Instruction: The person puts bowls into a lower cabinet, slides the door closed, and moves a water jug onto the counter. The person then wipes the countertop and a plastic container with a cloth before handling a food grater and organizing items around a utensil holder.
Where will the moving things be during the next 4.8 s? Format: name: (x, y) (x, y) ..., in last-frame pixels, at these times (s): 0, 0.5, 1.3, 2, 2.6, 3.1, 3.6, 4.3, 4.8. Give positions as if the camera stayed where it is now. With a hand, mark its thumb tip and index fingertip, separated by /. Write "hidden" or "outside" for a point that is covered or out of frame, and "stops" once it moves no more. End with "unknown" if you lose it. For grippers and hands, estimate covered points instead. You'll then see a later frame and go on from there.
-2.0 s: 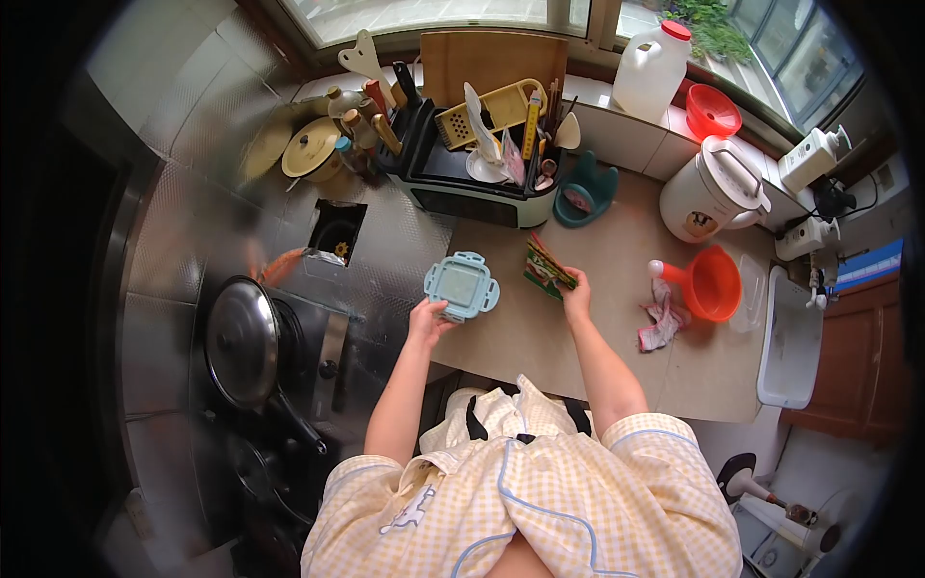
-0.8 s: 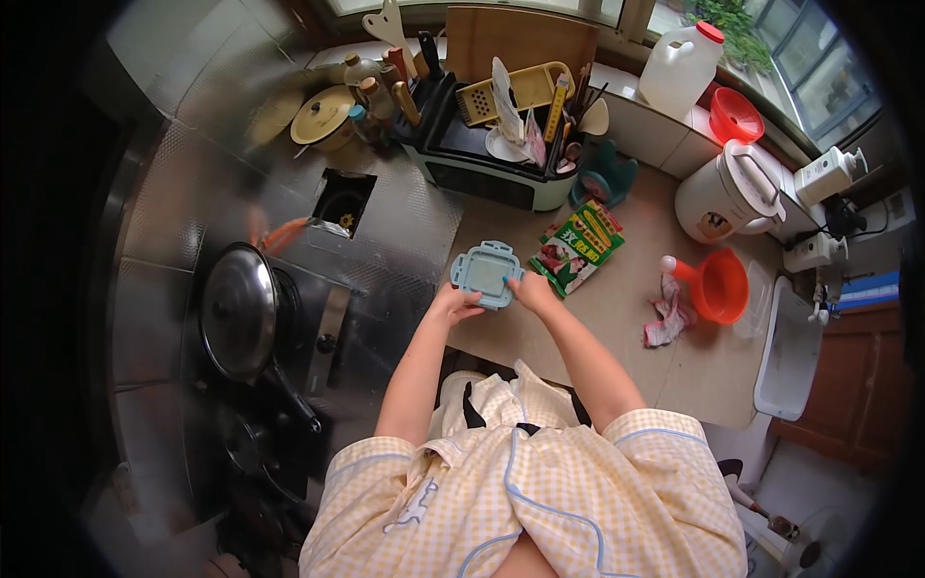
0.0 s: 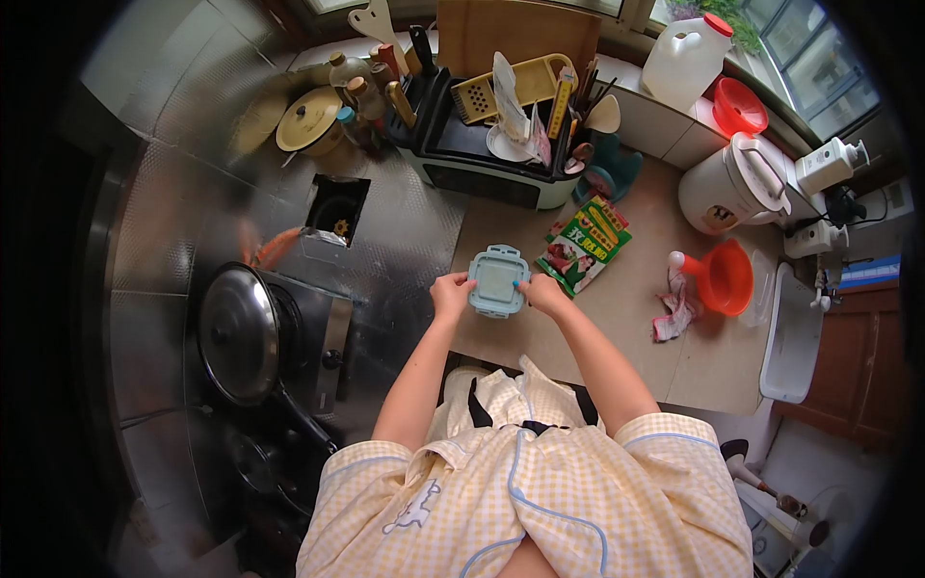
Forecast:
light blue lidded plastic container: (497, 280) (496, 279) (496, 281) (509, 278) (506, 278) (506, 278) (506, 278) (511, 275) (514, 273)
pink and white cloth: (675, 311) (675, 311) (675, 311) (671, 309) (617, 352) (552, 332) (537, 315) (531, 290) (529, 280)
left hand: (473, 283)/(466, 273) (473, 260)/(464, 252) (474, 286)/(456, 277) (526, 308)/(530, 290) (607, 326)/(606, 306) (535, 311)/(541, 304) (538, 334)/(537, 332) unknown
right hand: (516, 285)/(528, 291) (510, 301)/(523, 320) (522, 279)/(525, 272) (689, 294)/(689, 294) (635, 320)/(626, 320) (578, 321)/(570, 323) (541, 327)/(539, 298) (517, 316)/(513, 296) (527, 294)/(528, 271)

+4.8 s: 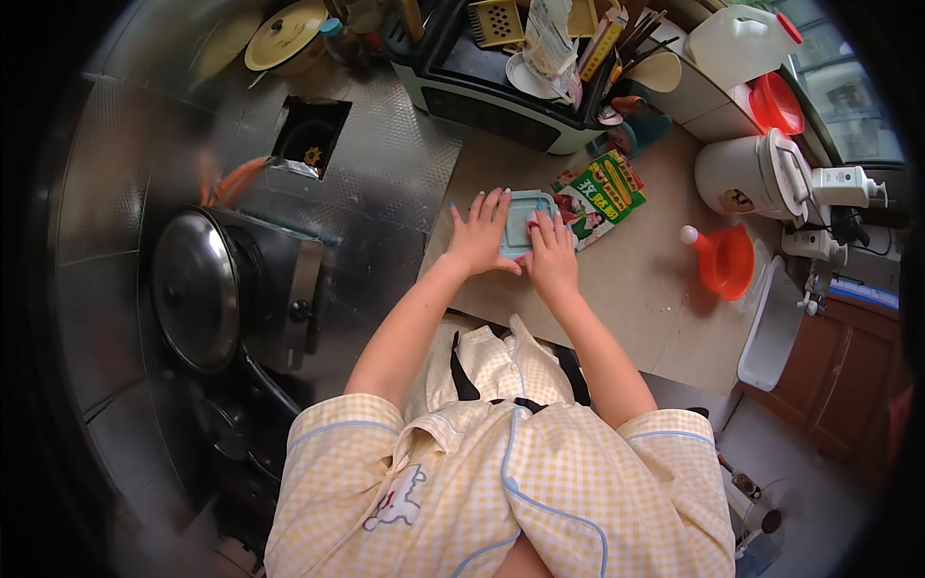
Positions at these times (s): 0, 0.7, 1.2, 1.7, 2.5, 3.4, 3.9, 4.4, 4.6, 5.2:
light blue lidded plastic container: (520, 224) (531, 215) (533, 215) (532, 215) (533, 215) (536, 216) (537, 215) (540, 216) (540, 216) hidden
pink and white cloth: (536, 234) (563, 215) (558, 229) (554, 229) (548, 230) (564, 236) (564, 236) (568, 237) (569, 245) (552, 261)
left hand: (516, 273)/(504, 194) (523, 254)/(510, 183) (518, 257)/(511, 184) (518, 252)/(513, 181) (525, 251)/(517, 182) (525, 250)/(518, 181) (525, 251)/(522, 182) stops
right hand: (533, 250)/(537, 225) (559, 239)/(549, 215) (556, 259)/(547, 238) (544, 257)/(535, 239) (530, 263)/(530, 243) (530, 240)/(525, 227) (533, 235)/(529, 228) (531, 235)/(527, 228) (527, 230)/(524, 225) (556, 250)/(557, 245)

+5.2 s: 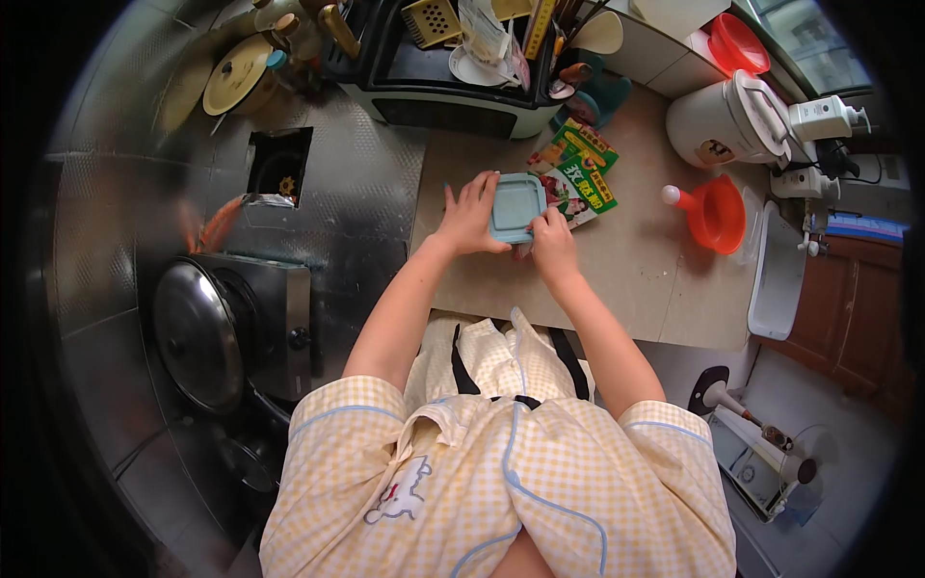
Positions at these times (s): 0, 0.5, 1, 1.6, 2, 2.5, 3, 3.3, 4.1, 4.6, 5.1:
light blue lidded plastic container: hidden hidden (512, 205) (507, 212) (506, 213) (508, 213) (510, 212) (512, 214) (503, 230) stops
pink and white cloth: (526, 247) (528, 235) (547, 241) (545, 248) (530, 246) (529, 252) (530, 250) (533, 254) (543, 264) (523, 254) (526, 251)
right hand: (533, 235)/(533, 230) (535, 235)/(530, 226) (505, 232)/(509, 225) (556, 218)/(564, 217) (531, 222)/(537, 214) (531, 225)/(532, 222) (533, 223)/(533, 218) (531, 194)/(532, 191) (556, 249)/(557, 242) (524, 225)/(526, 219) (529, 230)/(531, 224)

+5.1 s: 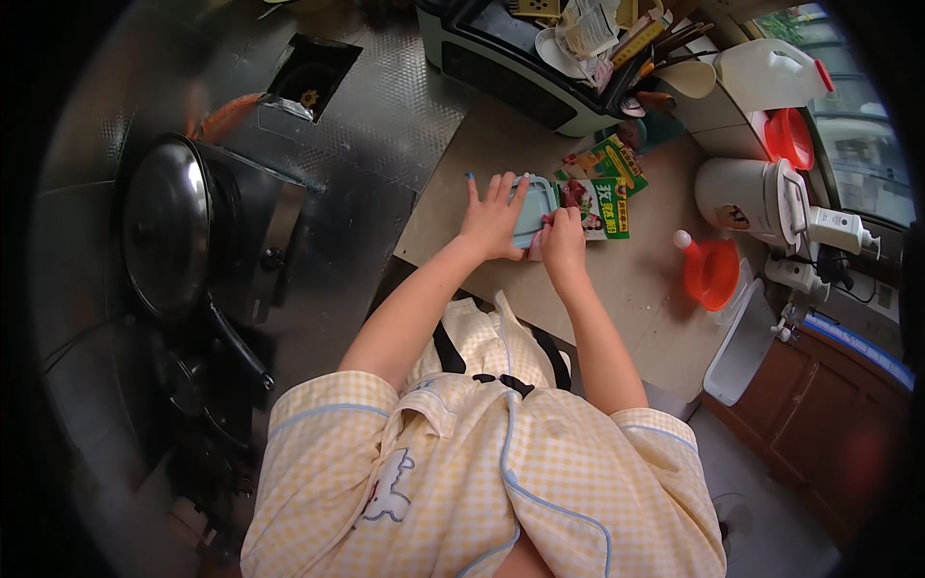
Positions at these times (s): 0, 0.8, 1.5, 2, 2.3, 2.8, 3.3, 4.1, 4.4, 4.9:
pink and white cloth: (539, 243) (554, 262) (553, 226) (559, 258) (553, 251) (554, 240) (548, 245) (548, 249) (548, 246) (544, 253)
left hand: (517, 247)/(518, 178) (499, 256)/(538, 193) (523, 256)/(542, 190) (523, 250)/(545, 184) (521, 250)/(544, 186) stops
right hand: (549, 224)/(553, 219) (568, 268)/(571, 261) (558, 215)/(561, 208) (574, 266)/(580, 258) (552, 251)/(556, 242) (565, 201)/(567, 193) (563, 218)/(567, 210) (561, 230)/(563, 222) (563, 223)/(565, 215) (563, 237)/(563, 228)

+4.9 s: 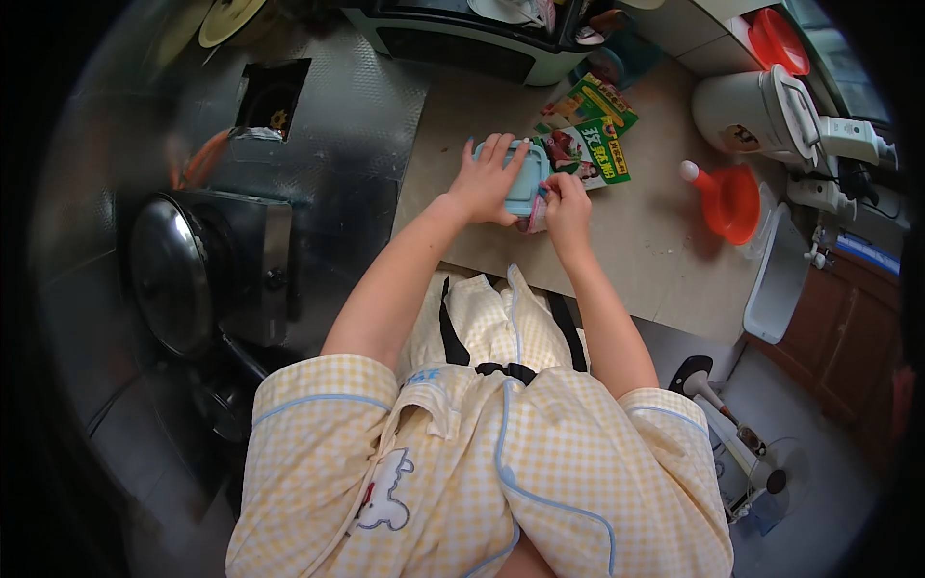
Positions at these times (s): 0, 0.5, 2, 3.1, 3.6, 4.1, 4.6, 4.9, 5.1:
light blue lidded plastic container: (516, 180) (516, 180) hidden (508, 194) (509, 192) (507, 183) (512, 189) (498, 191) (496, 183)
pink and white cloth: (536, 214) (530, 236) (527, 225) (529, 220) (531, 223) (532, 221) (540, 226) stops
right hand: (553, 192)/(550, 183) (544, 227)/(544, 217) (539, 210)/(537, 200) (536, 209)/(535, 200) (538, 208)/(534, 199) (545, 201)/(543, 194) (554, 209)/(558, 208) (567, 215)/(571, 210) (561, 227)/(564, 220)

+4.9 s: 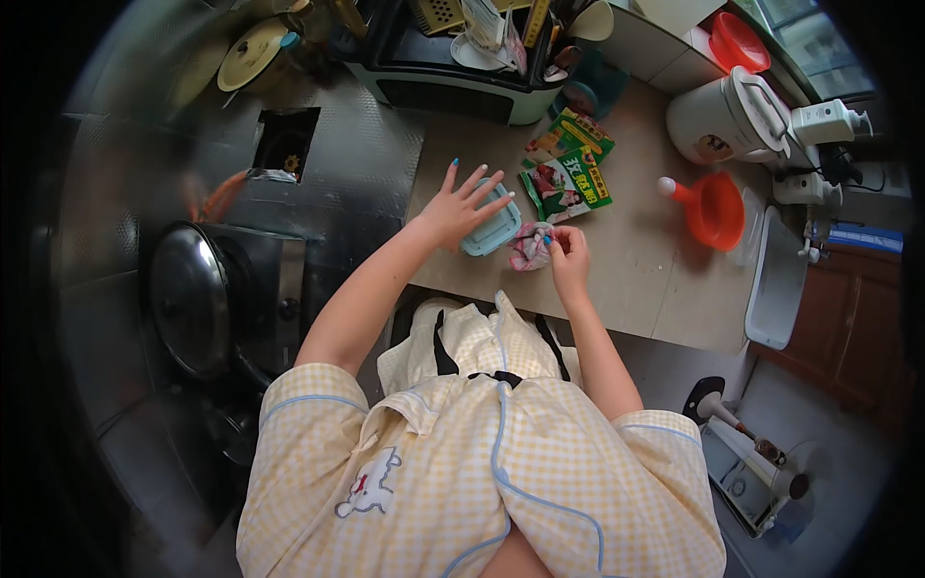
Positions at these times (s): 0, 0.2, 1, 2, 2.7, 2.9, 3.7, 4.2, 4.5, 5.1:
pink and white cloth: (530, 246) (531, 252) (518, 232) (521, 247) (502, 219) (524, 224) (506, 216) (524, 237) (519, 233) (509, 203)
left hand: (457, 253)/(508, 196) (497, 262)/(470, 178) (489, 251)/(466, 186) (496, 251)/(461, 185) (485, 262)/(469, 189) (483, 261)/(467, 190) (498, 254)/(471, 187) (503, 261)/(467, 193) (506, 256)/(481, 186) (502, 248)/(480, 182)
right hand: (552, 239)/(555, 234) (546, 250)/(549, 243) (503, 180)/(502, 174) (529, 238)/(527, 230) (505, 216)/(503, 210) (506, 242)/(503, 235) (512, 218)/(510, 212) (528, 235)/(528, 227) (522, 233)/(522, 225) (514, 203)/(513, 197)

